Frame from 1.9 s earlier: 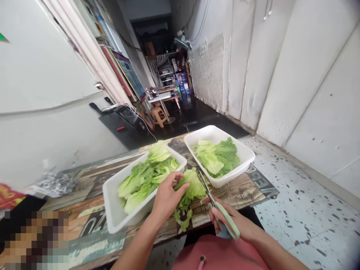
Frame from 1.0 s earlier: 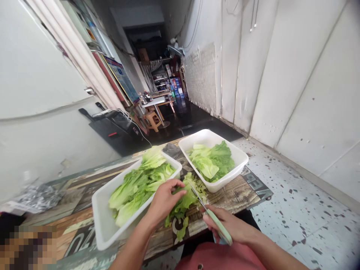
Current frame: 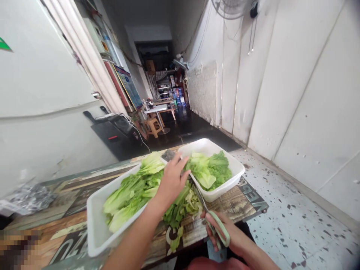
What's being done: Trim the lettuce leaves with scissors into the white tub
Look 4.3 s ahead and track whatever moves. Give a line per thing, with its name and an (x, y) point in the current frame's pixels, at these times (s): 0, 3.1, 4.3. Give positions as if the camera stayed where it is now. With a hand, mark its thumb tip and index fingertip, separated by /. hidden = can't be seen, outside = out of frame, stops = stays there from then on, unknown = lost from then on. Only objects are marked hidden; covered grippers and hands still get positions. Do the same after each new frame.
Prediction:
green-handled scissors: (208, 213) (204, 197) (203, 213)
broad pale lettuce leaf: (152, 163) (145, 154) (174, 199)
left hand: (187, 171)/(189, 159) (140, 154)/(141, 157) (179, 197)/(177, 192)
right hand: (205, 212)/(205, 222) (205, 202)/(198, 205) (195, 213)/(197, 220)

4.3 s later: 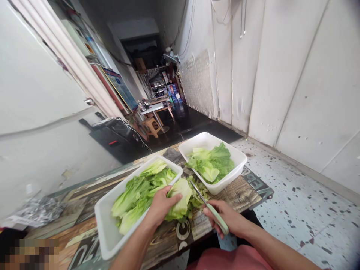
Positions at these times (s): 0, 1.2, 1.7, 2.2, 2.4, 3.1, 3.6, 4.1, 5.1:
broad pale lettuce leaf: (179, 197) (209, 172) (209, 172) (209, 172) (209, 172) (209, 172) hidden hidden hidden
pale lettuce leaf: (156, 167) (156, 167) (156, 162) (167, 173) (174, 180) (184, 190) (196, 157) hidden hidden
long pale lettuce leaf: hidden hidden hidden hidden (154, 168) (154, 168) (155, 166) (155, 164) (172, 193)
left hand: (184, 194)/(182, 189) (166, 153)/(164, 150) (158, 166)/(159, 164) unknown
right hand: (202, 208)/(205, 214) (207, 204)/(202, 215) (206, 208)/(203, 216) (202, 212)/(199, 218) (201, 215)/(197, 211) (201, 202)/(204, 210) (206, 206)/(202, 214) (205, 210)/(203, 218) (202, 216)/(198, 214)

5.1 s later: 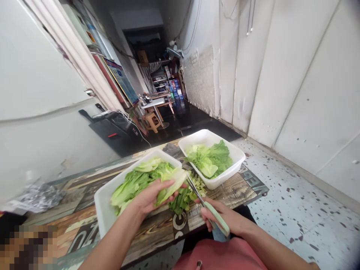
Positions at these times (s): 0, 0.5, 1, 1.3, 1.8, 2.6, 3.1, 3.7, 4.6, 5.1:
long pale lettuce leaf: (172, 185) (179, 186) (183, 186) (174, 152) (194, 153) hidden hidden hidden hidden hidden
pale lettuce leaf: (148, 165) (148, 165) (148, 165) (148, 166) (148, 166) (174, 181) (182, 184) (178, 183) (179, 178) (179, 137)
left hand: (176, 178)/(180, 181) (187, 189)/(187, 189) (189, 188)/(184, 185) (180, 153)/(177, 154) (142, 172)/(150, 164) (174, 180)/(174, 180) (188, 191)/(185, 192) (183, 187)/(178, 189) (184, 177)/(179, 177) (187, 143)/(185, 139)
right hand: (200, 208)/(195, 207) (197, 203)/(202, 209) (202, 200)/(207, 209) (205, 199)/(203, 207) (206, 204)/(204, 211) (197, 213)/(193, 207) (197, 221)/(197, 208) (200, 203)/(204, 216) (203, 196)/(202, 211) (206, 200)/(198, 207)

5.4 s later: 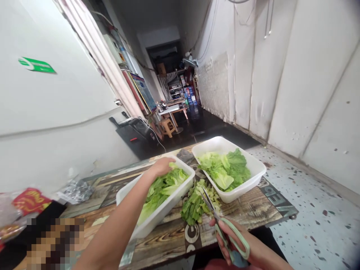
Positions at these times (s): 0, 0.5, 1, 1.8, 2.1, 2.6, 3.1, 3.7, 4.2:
green-handled scissors: (220, 224) (217, 220) (218, 221) (222, 224) (219, 224) (222, 213) (224, 217) (229, 217) (229, 219)
small pale lettuce leaf: hidden (164, 164) (175, 172) (197, 189) (197, 191) (193, 186) (210, 161) (225, 157) (209, 160)
left hand: (176, 165)/(180, 159) (166, 164)/(165, 164) unknown
right hand: (219, 219)/(212, 224) (214, 216)/(212, 227) (212, 218)/(211, 227) (215, 229)/(207, 221) (210, 226)/(211, 228) (219, 207)/(217, 220) (221, 214)/(220, 224) (226, 212)/(222, 225) (223, 218)/(218, 220)

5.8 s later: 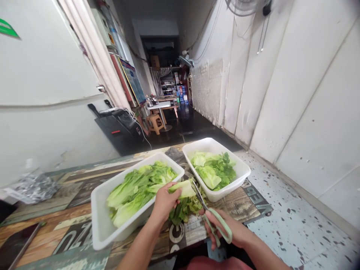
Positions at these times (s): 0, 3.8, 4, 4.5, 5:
green-handled scissors: (209, 212) hidden hidden hidden (198, 217)
narrow pale lettuce leaf: (183, 189) (204, 154) (201, 157) stops
left hand: (183, 189)/(180, 185) (205, 148)/(199, 143) (193, 148)/(193, 150) (166, 167)/(164, 168) (156, 178)/(156, 179)

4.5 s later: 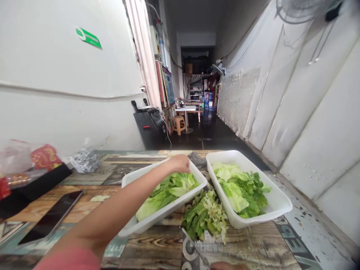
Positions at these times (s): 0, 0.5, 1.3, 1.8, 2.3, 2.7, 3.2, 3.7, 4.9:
green-handled scissors: hidden (221, 243) (229, 250) (231, 243) (234, 249) (231, 249) (229, 250) (230, 245) (228, 247)
small pale lettuce piece: hidden (184, 182) (207, 207) (209, 210) (226, 176) hidden hidden hidden hidden
small lettuce scrap: hidden hidden hidden hidden hidden hidden (188, 178) (208, 204) hidden
left hand: (190, 173)/(187, 173) (180, 182)/(179, 182) (208, 205)/(204, 202) (212, 209)/(210, 209) (222, 192)/(224, 179) (186, 186)/(192, 186) (188, 180)/(188, 181) (216, 207)/(209, 212) (187, 177)/(189, 178)

